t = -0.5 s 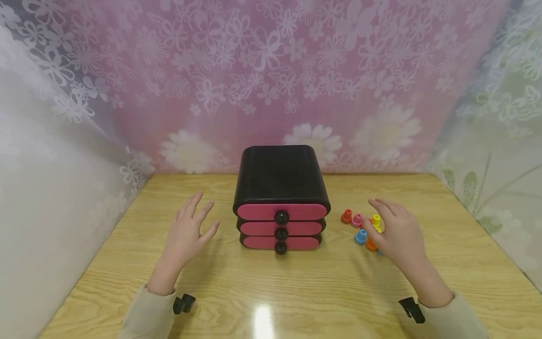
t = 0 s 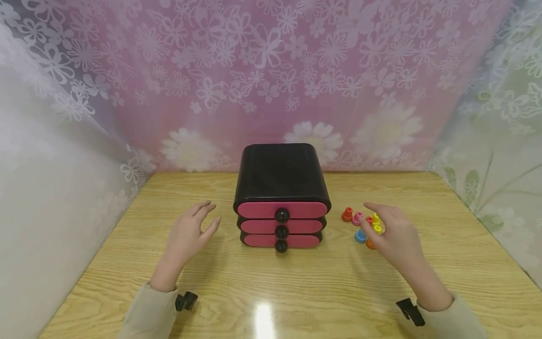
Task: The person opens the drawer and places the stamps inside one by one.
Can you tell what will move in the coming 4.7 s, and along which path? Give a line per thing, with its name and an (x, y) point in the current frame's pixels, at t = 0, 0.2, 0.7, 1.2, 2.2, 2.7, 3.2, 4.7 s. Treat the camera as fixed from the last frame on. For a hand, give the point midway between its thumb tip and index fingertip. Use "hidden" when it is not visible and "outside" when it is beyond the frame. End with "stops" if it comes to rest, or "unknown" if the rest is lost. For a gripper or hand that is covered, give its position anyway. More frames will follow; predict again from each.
pink drawer with black knob: (282, 211) (282, 211) (282, 211) (282, 211) (282, 211) (282, 211) (283, 210) (283, 239)
left hand: (224, 212) (226, 208) (233, 194) (248, 179) (260, 177) stops
right hand: (367, 212) (361, 214) (340, 220) (312, 223) (295, 217) (287, 219) (285, 217) (287, 250)

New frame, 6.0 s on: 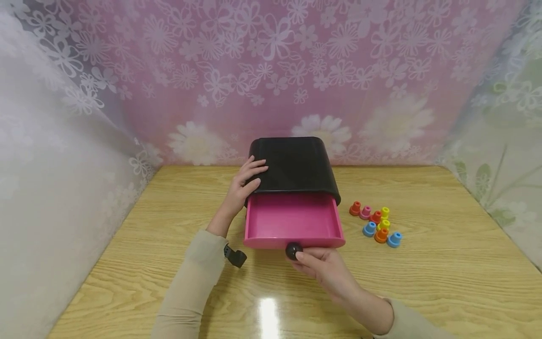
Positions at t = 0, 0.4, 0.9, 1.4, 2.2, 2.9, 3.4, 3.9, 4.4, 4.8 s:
blue stamp: (395, 239) (395, 239) (395, 239) (395, 239) (395, 239) (395, 239) (396, 229) (390, 215) (377, 208) (350, 208)
right hand: (298, 253) (300, 257) (333, 248) (377, 225) (399, 230) (400, 236) (402, 227) (399, 214) (386, 206) (357, 204)

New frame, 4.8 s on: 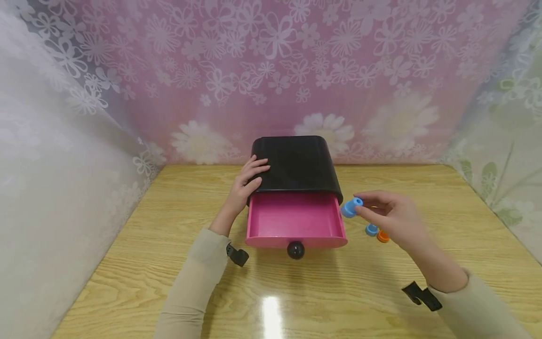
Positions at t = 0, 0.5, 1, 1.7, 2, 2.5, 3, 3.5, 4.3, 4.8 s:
blue stamp: (351, 207) (312, 210) (280, 214) (271, 222) stops
right hand: (360, 204) (317, 206) (285, 211) (274, 220) (273, 224) (274, 223) (290, 215) (310, 210) (345, 205) (369, 207)

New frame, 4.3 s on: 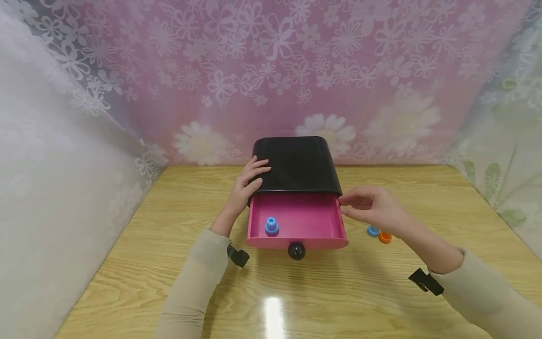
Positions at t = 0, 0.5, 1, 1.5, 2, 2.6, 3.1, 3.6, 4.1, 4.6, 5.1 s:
yellow stamp: (388, 224) (388, 224) (388, 224) (388, 224) (388, 224) (388, 224) (388, 224) (387, 225) (387, 224) (392, 220) (391, 209)
right hand: (346, 206) (370, 208) (382, 209) (387, 210) (392, 211) (394, 217) (396, 222) (395, 225) (395, 225) (399, 218) (400, 208)

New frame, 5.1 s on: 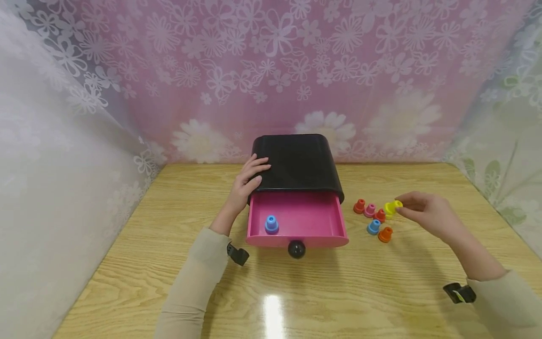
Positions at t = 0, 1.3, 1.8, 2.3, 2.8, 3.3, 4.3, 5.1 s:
yellow stamp: (393, 206) (348, 205) (323, 205) (315, 214) (312, 220) stops
right hand: (400, 206) (356, 203) (331, 204) (320, 211) (316, 219) (316, 221) (318, 222) (323, 234)

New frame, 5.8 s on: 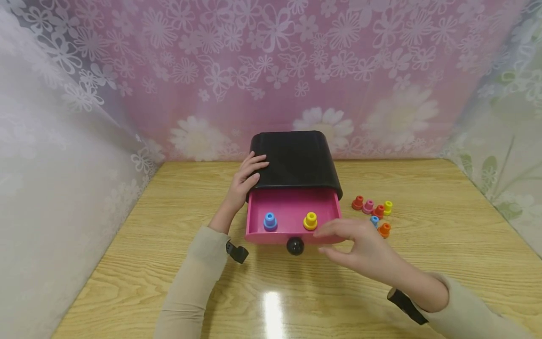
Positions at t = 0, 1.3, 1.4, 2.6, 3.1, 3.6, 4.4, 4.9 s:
pink drawer with black knob: (296, 237) (296, 237) (296, 237) (294, 219) (294, 207) (293, 200) stops
right hand: (322, 244) (303, 257) (302, 256) (297, 231) (297, 217) (297, 207) (297, 207) (307, 218)

